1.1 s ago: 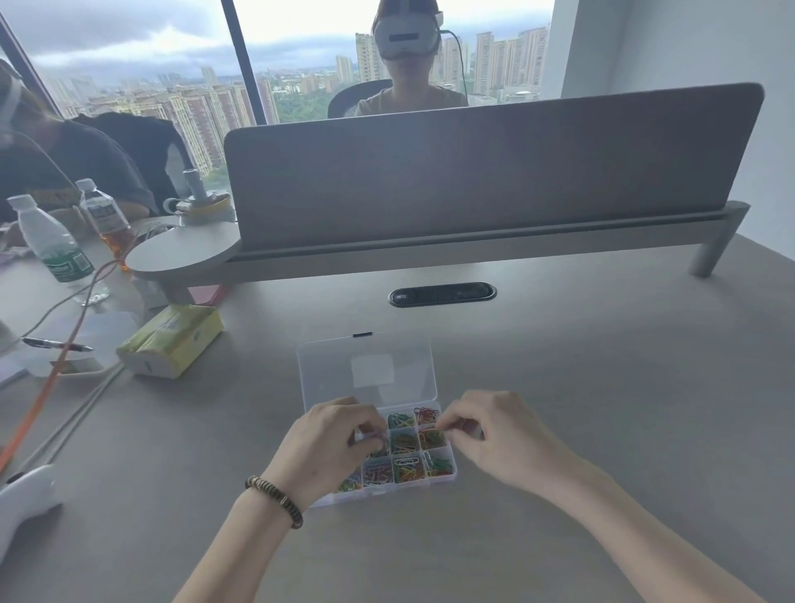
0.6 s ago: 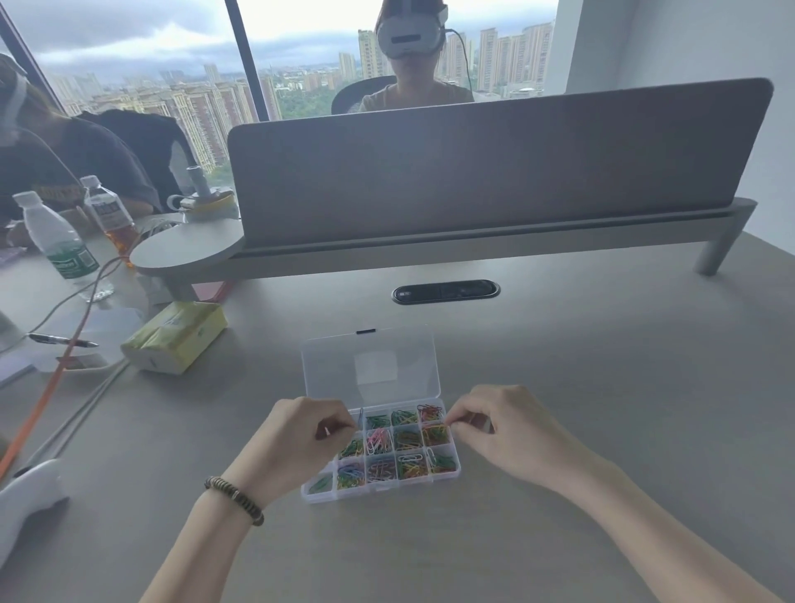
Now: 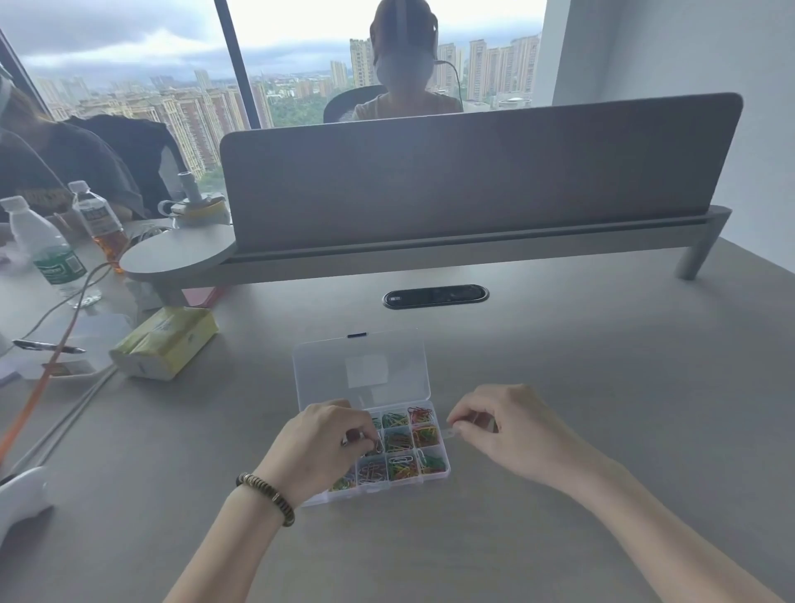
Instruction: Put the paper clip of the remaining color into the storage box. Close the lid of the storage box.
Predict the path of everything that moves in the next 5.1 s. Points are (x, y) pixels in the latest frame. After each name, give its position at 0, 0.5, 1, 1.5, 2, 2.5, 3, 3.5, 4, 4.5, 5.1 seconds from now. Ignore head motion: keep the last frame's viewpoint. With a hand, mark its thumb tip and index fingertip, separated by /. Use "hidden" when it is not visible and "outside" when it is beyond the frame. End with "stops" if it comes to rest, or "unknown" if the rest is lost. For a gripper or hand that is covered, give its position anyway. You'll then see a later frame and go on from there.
white paper clip: hidden (538, 457) (547, 454) (552, 467) (561, 470) (538, 441) (413, 404) (309, 437) (306, 453) hidden hidden
white paper clip: hidden (584, 466) (576, 463) (582, 462) (567, 449) (552, 437) (434, 414) (312, 437) (312, 449) hidden hidden
left hand: (374, 435)/(378, 441) (462, 438)/(462, 442) (544, 443)/(540, 445) (546, 459)/(544, 458) (560, 455)/(551, 455) (540, 445)/(536, 448) (423, 419)/(428, 408) (298, 444)/(302, 446) (303, 449)/(307, 450) (336, 445)/(342, 434) (374, 444)/(399, 404)
right hand: (456, 423)/(451, 430) (574, 428)/(557, 416) (571, 466)/(559, 433) (576, 458)/(567, 444) (570, 449)/(560, 450) (551, 445)/(549, 446) (436, 421)/(423, 414) (323, 442)/(313, 437) (319, 448)/(310, 453) (383, 427)/(386, 422) (415, 475)/(412, 423)

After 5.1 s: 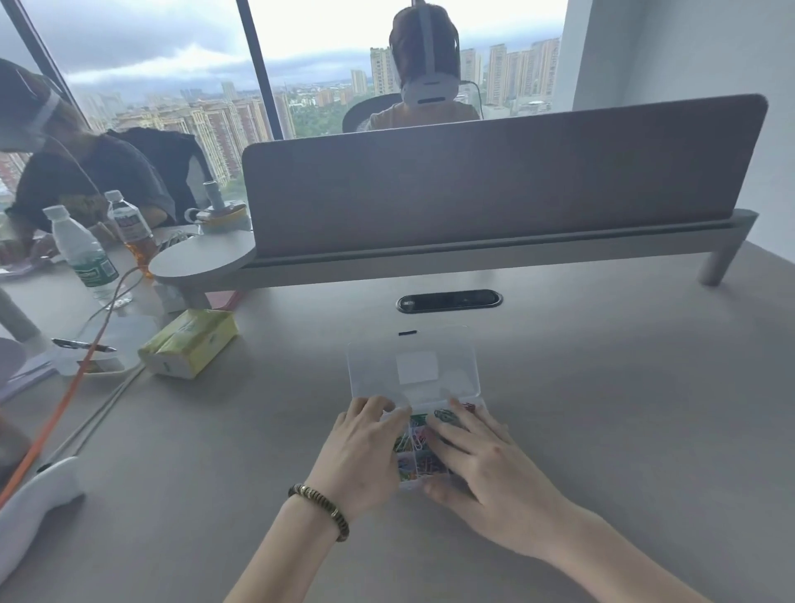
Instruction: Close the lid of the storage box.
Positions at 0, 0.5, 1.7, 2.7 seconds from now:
clear plastic storage box with hinged lid: (416, 410) (421, 414) (439, 442) (441, 445)
left hand: (383, 445)/(410, 407) (378, 427)/(370, 381) (399, 449)/(402, 450) (394, 445)/(401, 444)
right hand: (423, 477)/(422, 425) (478, 377)/(476, 353) (472, 452)/(489, 448) (461, 476)/(474, 449)

